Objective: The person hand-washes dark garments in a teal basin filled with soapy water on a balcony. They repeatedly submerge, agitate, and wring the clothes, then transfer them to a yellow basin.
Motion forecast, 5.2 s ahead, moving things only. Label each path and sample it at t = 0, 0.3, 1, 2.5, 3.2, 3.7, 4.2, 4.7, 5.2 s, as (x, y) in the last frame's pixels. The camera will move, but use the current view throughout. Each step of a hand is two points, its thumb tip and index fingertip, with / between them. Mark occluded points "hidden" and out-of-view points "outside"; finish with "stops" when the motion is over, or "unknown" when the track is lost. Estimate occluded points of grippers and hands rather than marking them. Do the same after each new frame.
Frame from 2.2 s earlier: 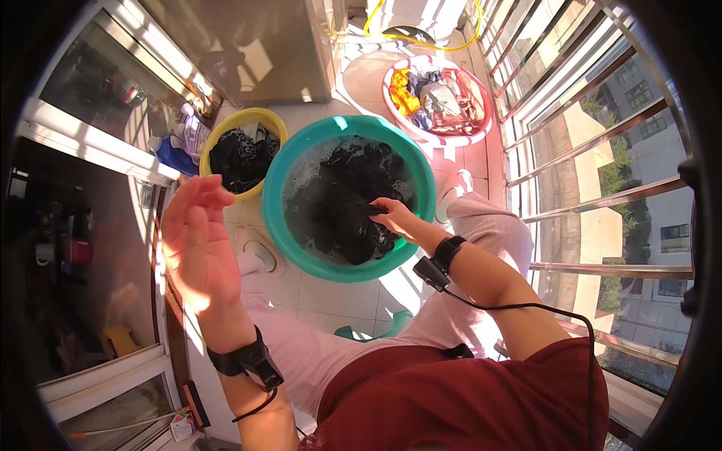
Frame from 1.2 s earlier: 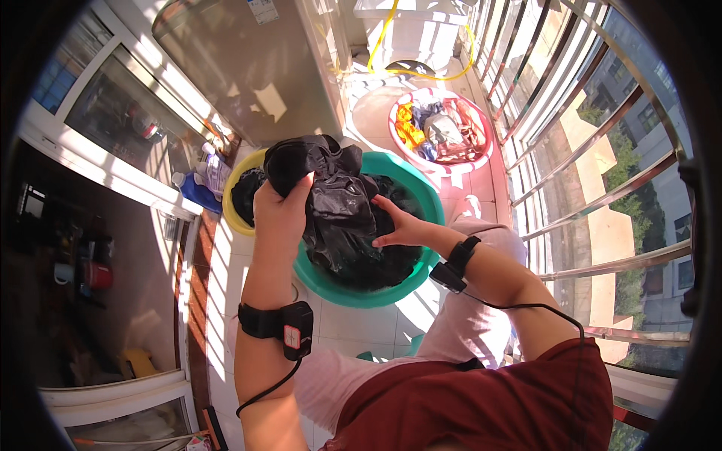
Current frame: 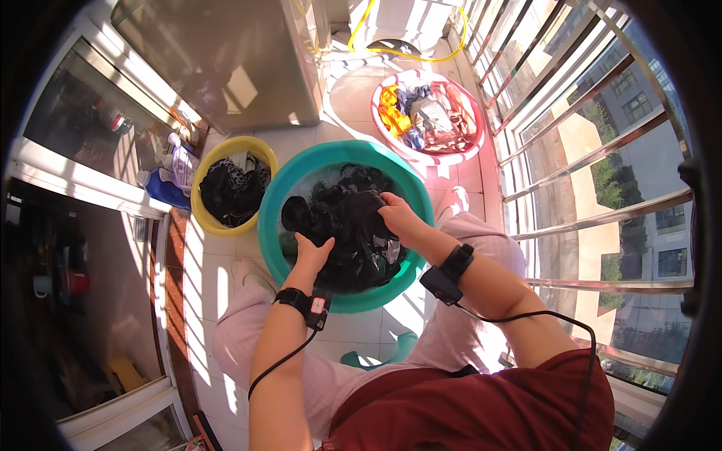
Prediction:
black garment: (344, 229) (348, 230) (315, 217) (309, 228) (332, 231) (324, 239) (309, 242) (322, 228) (329, 236)
left hand: (335, 238)/(299, 228) (359, 256)/(343, 235) (273, 233)/(276, 210) (260, 220)/(259, 209) (276, 215)/(283, 211) (253, 211)/(269, 208) (253, 217)/(276, 212) (277, 207)/(286, 199) (364, 271)/(344, 225)
right hand: (373, 212)/(366, 205) (348, 260)/(345, 245) (345, 216)/(338, 202) (373, 223)/(358, 209) (403, 196)/(402, 187) (382, 169)/(381, 161) (360, 252)/(362, 233) (371, 227)/(373, 214) (358, 262)/(354, 244)

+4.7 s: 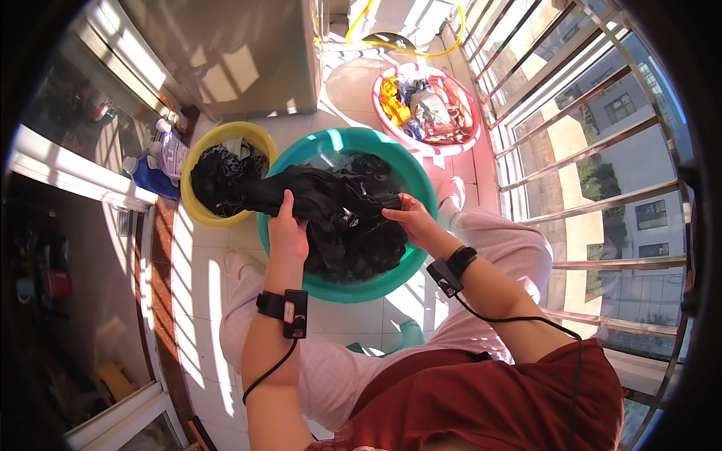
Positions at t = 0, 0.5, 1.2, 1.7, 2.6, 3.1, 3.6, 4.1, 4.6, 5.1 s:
black garment: (333, 214) (342, 222) (352, 255) (332, 257) (348, 259) (344, 258) (342, 253) (346, 251) (353, 250) (346, 250)
left hand: (288, 191)/(294, 184) (376, 257)/(357, 211) (345, 300)/(346, 291) (266, 270)/(258, 258) (339, 312)/(331, 305) (306, 294)/(304, 290) (310, 270)/(294, 252) (358, 277)/(344, 267) (357, 251)/(319, 228) (394, 288)/(366, 249)
right hand: (382, 213)/(383, 200) (371, 248)/(365, 231) (365, 284)/(359, 274) (380, 226)/(380, 221) (383, 256)/(382, 246) (384, 252)/(385, 243) (388, 229)/(382, 227) (378, 291)/(369, 272) (364, 224)/(347, 210) (393, 259)/(388, 253)

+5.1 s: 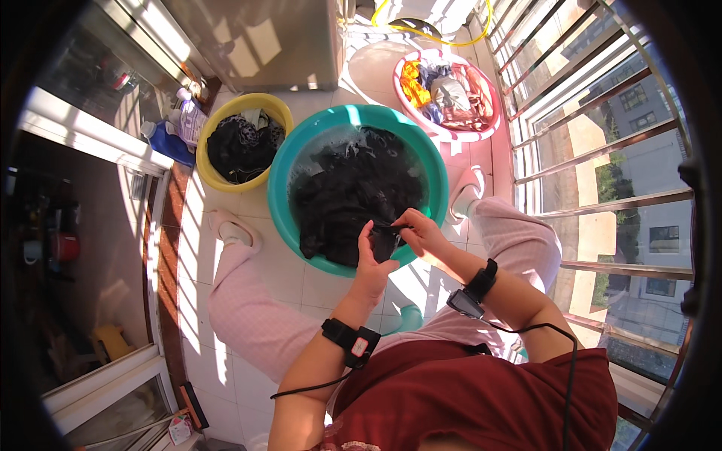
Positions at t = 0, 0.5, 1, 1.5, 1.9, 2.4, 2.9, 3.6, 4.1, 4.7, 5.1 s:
black garment: (352, 220) (360, 224) (365, 213) (356, 203) (367, 218) (362, 219) (347, 220) (340, 224) (345, 218) stops
left hand: (396, 263)/(372, 221) (353, 244)/(346, 219) (338, 207)/(334, 197) (317, 171)/(308, 162) (366, 239)/(357, 233) (340, 223)/(341, 220) (340, 241)/(344, 238) (346, 254)/(345, 243) (354, 260)/(354, 259) (347, 257)/(346, 258) (353, 261)/(347, 265)
right hand: (399, 234)/(394, 228) (402, 245)/(394, 236) (421, 195)/(410, 182) (421, 98)/(413, 88) (395, 192)/(395, 187) (391, 158)/(384, 152) (389, 198)/(385, 175) (349, 252)/(337, 242) (353, 255)/(357, 251) (350, 256)/(348, 248) (360, 256)/(360, 252)

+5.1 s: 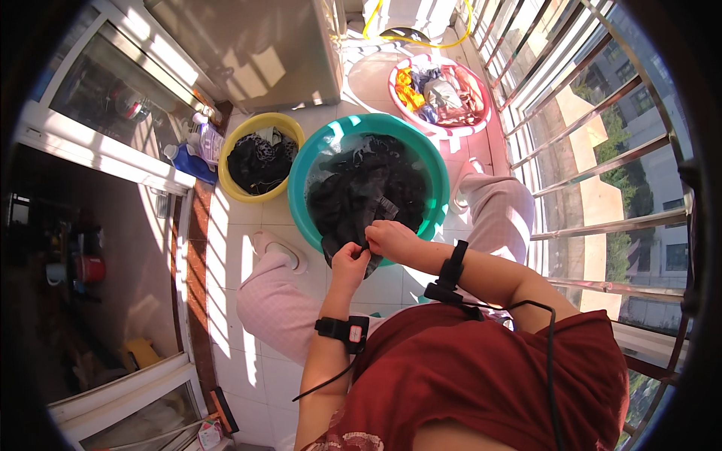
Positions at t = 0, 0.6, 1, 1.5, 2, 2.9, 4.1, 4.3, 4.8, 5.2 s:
black garment: (357, 212) (351, 218) (353, 214) (355, 213) (366, 223) (373, 219) (368, 229) (370, 237) (362, 226) (375, 223)
left hand: (368, 249)/(363, 254) (369, 258)/(365, 259) (371, 253)/(366, 255) (373, 261)/(367, 261) (370, 231)/(359, 212) (348, 228)/(349, 228) (316, 236)/(321, 232) (327, 235)/(341, 227) (312, 217)/(328, 218) (345, 229)/(339, 216)
right hand: (373, 243)/(373, 240) (380, 204)/(379, 202) (380, 187)/(381, 183) (385, 177)/(389, 176) (389, 195)/(389, 191) (377, 255)/(370, 240) (408, 272)/(402, 266) (394, 244)/(392, 236) (399, 197)/(397, 191) (419, 207)/(412, 197)

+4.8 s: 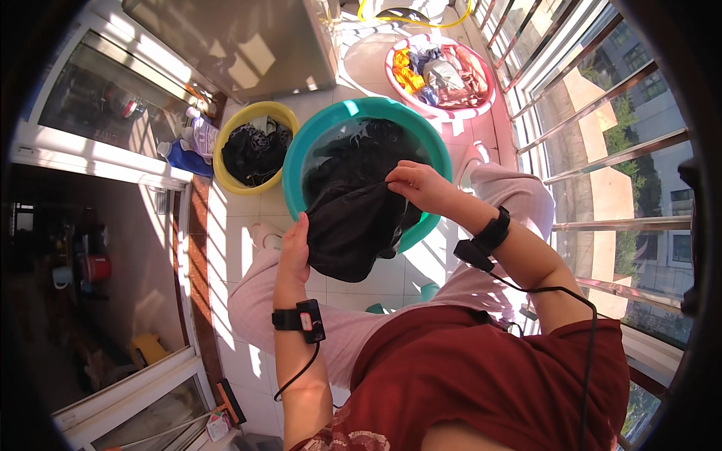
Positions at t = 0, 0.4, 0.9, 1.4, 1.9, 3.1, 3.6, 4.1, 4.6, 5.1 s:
black garment: (354, 220) (367, 217) (367, 220) (374, 232) (377, 219) (366, 211) (362, 228) (370, 220) (380, 208) (370, 246)
left hand: (301, 213)/(320, 211) (335, 225)/(329, 211) (357, 251)/(348, 231) (360, 285)/(378, 270) (326, 284)/(345, 267) (310, 286)/(315, 282) (342, 266)/(340, 257) (366, 282)/(370, 272) (356, 261)/(351, 235) (372, 242)/(368, 224)
right hand: (393, 188)/(391, 182) (415, 199)/(407, 188) (389, 248)/(380, 240) (388, 243)/(380, 231) (411, 146)/(411, 147) (412, 127)/(403, 114) (392, 199)/(393, 210) (393, 181)/(395, 177) (381, 105)/(380, 81) (380, 239)/(378, 207)

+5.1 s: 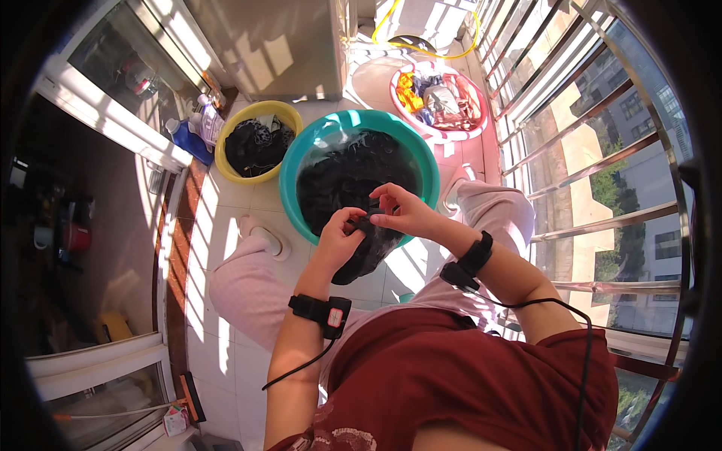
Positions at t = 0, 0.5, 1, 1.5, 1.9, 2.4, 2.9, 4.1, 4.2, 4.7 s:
black garment: (361, 231) (371, 228) (383, 195) (371, 221) (368, 221) (387, 209) (392, 145) (407, 153) (400, 156) (399, 161)
left hand: (363, 229)/(361, 211) (380, 223)/(372, 210) (341, 162)/(338, 153) (353, 199)/(350, 194) (378, 210)/(371, 205) (363, 206)/(349, 197) (356, 162)/(356, 159) (309, 165)/(302, 167) (313, 186)/(306, 186) (308, 191)/(305, 190)
right hand: (372, 222)/(372, 196) (392, 204)/(382, 195) (412, 152)/(399, 141) (372, 207)/(365, 194) (384, 211)/(382, 202) (426, 179)/(418, 169) (434, 62)/(435, 49) (463, 103)/(460, 89) (452, 103)/(449, 92) (453, 105)/(451, 94)

